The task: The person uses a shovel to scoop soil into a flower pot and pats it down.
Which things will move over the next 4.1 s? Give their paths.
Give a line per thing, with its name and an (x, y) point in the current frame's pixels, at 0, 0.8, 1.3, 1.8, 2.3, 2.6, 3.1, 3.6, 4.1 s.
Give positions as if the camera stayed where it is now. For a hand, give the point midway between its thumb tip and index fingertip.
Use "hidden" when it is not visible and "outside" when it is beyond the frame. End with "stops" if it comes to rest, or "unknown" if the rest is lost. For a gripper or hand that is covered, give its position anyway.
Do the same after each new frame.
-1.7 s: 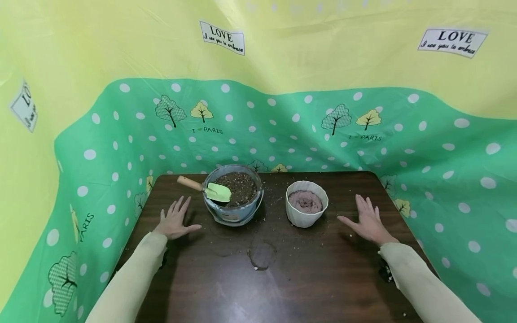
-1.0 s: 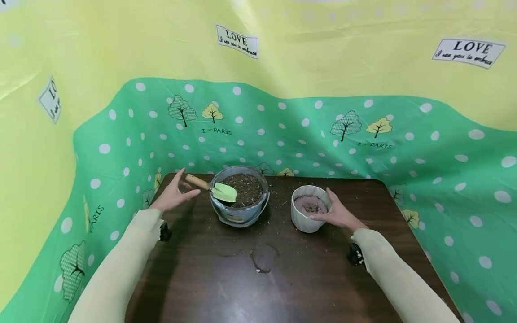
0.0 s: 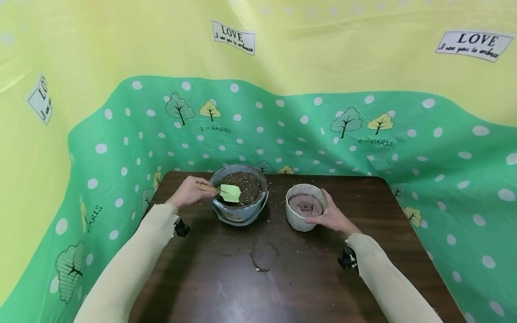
small green shovel with wooden handle: (220, 191) (219, 188) (225, 184) (255, 179) (283, 193) (291, 197) (297, 200) (294, 196) (281, 187)
left hand: (222, 192) (220, 188) (224, 183) (256, 179) (285, 192) (296, 197) (301, 201) (297, 197) (285, 187)

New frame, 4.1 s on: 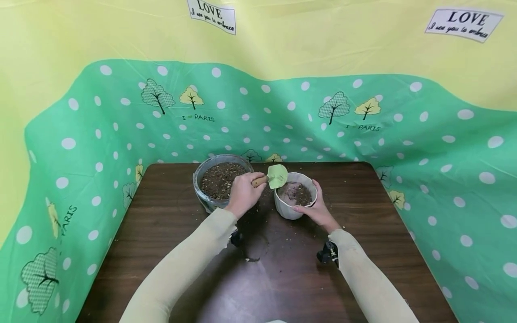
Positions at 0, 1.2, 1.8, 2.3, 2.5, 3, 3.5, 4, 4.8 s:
small green shovel with wooden handle: (269, 179) (200, 167) (199, 176) (204, 182) (208, 181) (206, 182) (206, 182) (213, 178) (260, 178)
left hand: (273, 179) (204, 169) (201, 177) (208, 182) (212, 181) (210, 181) (206, 183) (214, 181) (261, 179)

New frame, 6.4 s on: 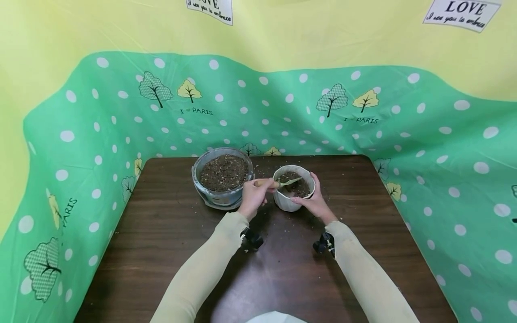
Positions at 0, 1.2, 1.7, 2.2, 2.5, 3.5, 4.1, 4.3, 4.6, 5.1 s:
small green shovel with wooden handle: (278, 185) (207, 165) (197, 170) (199, 167) (201, 170) (212, 176) (210, 175) (208, 173) (208, 171) (208, 167)
left hand: (282, 180) (209, 164) (201, 168) (203, 168) (203, 170) (217, 176) (212, 175) (209, 174) (208, 172) (207, 170)

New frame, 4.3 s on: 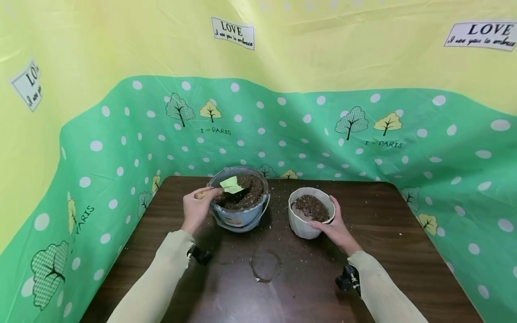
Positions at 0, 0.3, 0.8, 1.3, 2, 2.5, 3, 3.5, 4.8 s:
small green shovel with wooden handle: (223, 188) (223, 186) (223, 182) (228, 178) (259, 187) (283, 200) (287, 202) (285, 199) (215, 177)
left hand: (224, 189) (222, 187) (222, 184) (227, 179) (258, 187) (285, 199) (291, 202) (289, 199) (218, 177)

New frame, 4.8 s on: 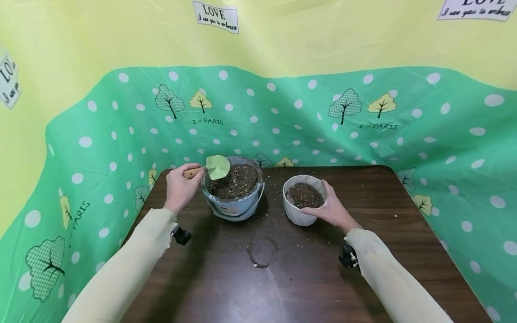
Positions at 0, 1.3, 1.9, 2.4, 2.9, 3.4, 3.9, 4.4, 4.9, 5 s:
small green shovel with wooden handle: (208, 169) (206, 180) (213, 189) (221, 187) stops
left hand: (210, 169) (210, 178) (215, 186) (224, 184) (227, 186) (224, 184) stops

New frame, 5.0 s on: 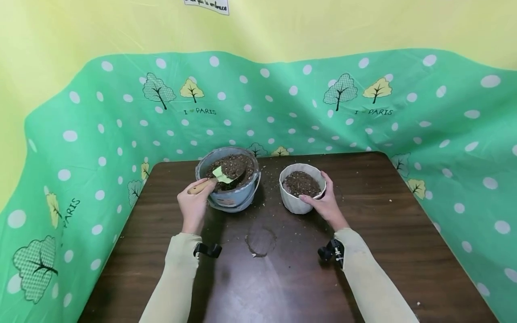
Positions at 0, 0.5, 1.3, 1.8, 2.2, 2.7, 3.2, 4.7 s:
small green shovel with wooden handle: (217, 178) (221, 173) (248, 171) (265, 175) (269, 178) (268, 179) (269, 179) (282, 184)
left hand: (217, 180) (222, 176) (247, 173) (265, 177) (271, 179) (270, 180) (271, 180) (283, 185)

